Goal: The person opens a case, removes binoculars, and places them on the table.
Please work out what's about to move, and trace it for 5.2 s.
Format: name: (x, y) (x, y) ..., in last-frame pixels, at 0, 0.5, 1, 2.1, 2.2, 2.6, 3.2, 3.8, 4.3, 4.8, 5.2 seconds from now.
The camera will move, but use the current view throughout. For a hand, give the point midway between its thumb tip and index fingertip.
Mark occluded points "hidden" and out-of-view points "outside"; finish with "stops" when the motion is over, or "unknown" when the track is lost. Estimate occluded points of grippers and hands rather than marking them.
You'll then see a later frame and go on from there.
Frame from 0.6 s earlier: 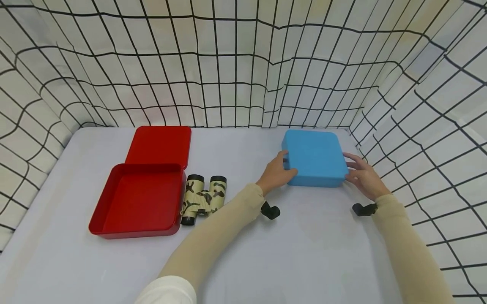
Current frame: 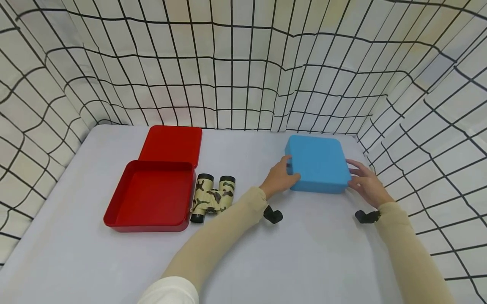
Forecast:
blue case lid: (318, 160) (315, 161) (311, 163) (306, 166) (306, 167) (303, 169) (300, 171) (298, 173) (295, 176) (292, 178) (288, 180)
blue case base: (317, 186) (314, 188) (311, 191) (306, 194) (306, 194) (303, 197) (300, 200) (298, 203) (295, 207) (292, 209) (288, 212)
left hand: (283, 164) (280, 166) (277, 167) (270, 172) (269, 172) (267, 174) (265, 178) (261, 181) (258, 184) (254, 186) (250, 189)
right hand: (336, 169) (335, 171) (330, 172) (325, 176) (325, 177) (323, 178) (321, 181) (318, 184) (316, 187) (312, 189) (309, 191)

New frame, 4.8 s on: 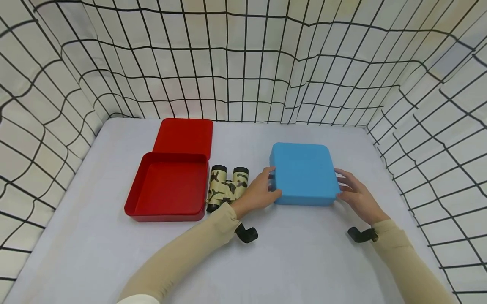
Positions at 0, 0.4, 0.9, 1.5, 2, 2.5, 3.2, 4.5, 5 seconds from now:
blue case lid: (305, 170) (301, 172) (298, 175) (296, 181) (292, 183) (289, 185) stops
blue case base: (305, 200) (302, 203) (299, 206) (296, 213) (293, 216) (289, 217) stops
left hand: (267, 178) (263, 181) (261, 184) (257, 190) (254, 193) (250, 193) (248, 193) (245, 182) (246, 182)
right hand: (324, 181) (321, 182) (319, 186) (317, 192) (314, 194) (310, 195) (307, 196) (309, 187) (308, 188)

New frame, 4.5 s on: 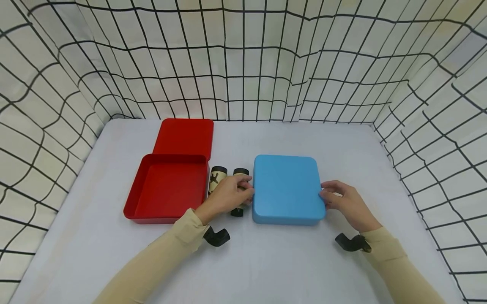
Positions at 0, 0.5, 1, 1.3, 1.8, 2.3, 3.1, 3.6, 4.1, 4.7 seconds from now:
blue case lid: (288, 186) (288, 186) (288, 186) (287, 186) (288, 186) (288, 186) (287, 185) (287, 183) (287, 181) (287, 173)
left hand: (245, 184) (246, 183) (246, 184) (246, 184) (246, 185) (246, 184) (245, 184) (244, 181) (245, 178) (243, 170)
right hand: (311, 188) (310, 189) (310, 190) (310, 189) (310, 189) (311, 187) (311, 188) (311, 186) (311, 182) (309, 173)

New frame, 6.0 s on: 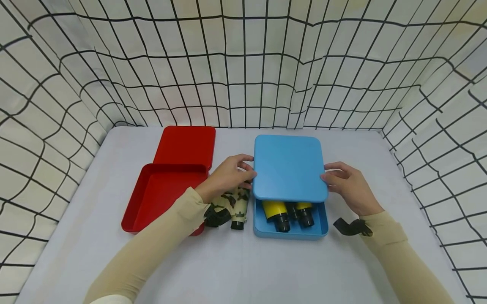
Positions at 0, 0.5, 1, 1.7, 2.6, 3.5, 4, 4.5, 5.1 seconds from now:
blue case lid: (289, 167) (288, 163) (288, 159) (287, 155) (287, 149) (287, 143) stops
left hand: (246, 165) (245, 161) (245, 157) (246, 153) (247, 148) (247, 142) stops
right hand: (312, 170) (310, 165) (309, 161) (308, 157) (308, 152) (306, 145) (304, 143) (303, 142) (299, 146)

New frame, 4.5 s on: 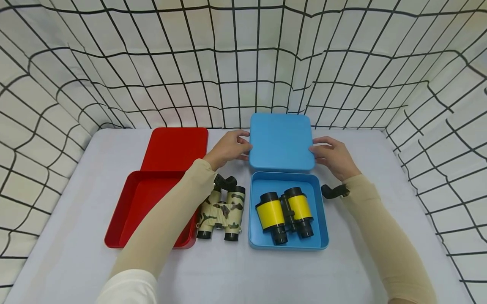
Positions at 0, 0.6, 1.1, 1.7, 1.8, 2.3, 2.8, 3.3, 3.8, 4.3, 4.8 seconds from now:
blue case lid: (282, 142) (280, 145) (279, 147) (278, 150) stops
left hand: (242, 141) (241, 144) (241, 146) (240, 149) (241, 149) (242, 151) (243, 151) (243, 154) (244, 165) (244, 183) (244, 192)
right hand: (301, 144) (297, 147) (296, 150) (296, 152) (296, 152) (296, 153) (297, 154) (298, 153) (296, 162) (286, 183) (275, 204)

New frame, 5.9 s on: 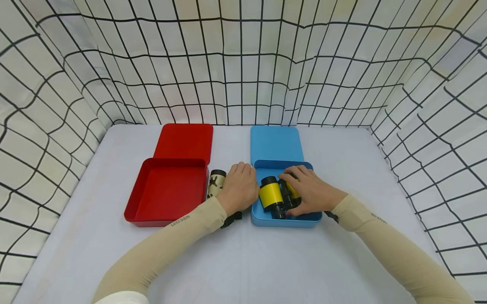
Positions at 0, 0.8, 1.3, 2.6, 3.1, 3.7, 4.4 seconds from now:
yellow and black binoculars: (283, 195) (283, 195) (282, 195) (282, 196) (282, 196) (285, 193) (293, 186)
right hand: (272, 194) (271, 196) (271, 196) (270, 197) (270, 197) (272, 195) (282, 187)

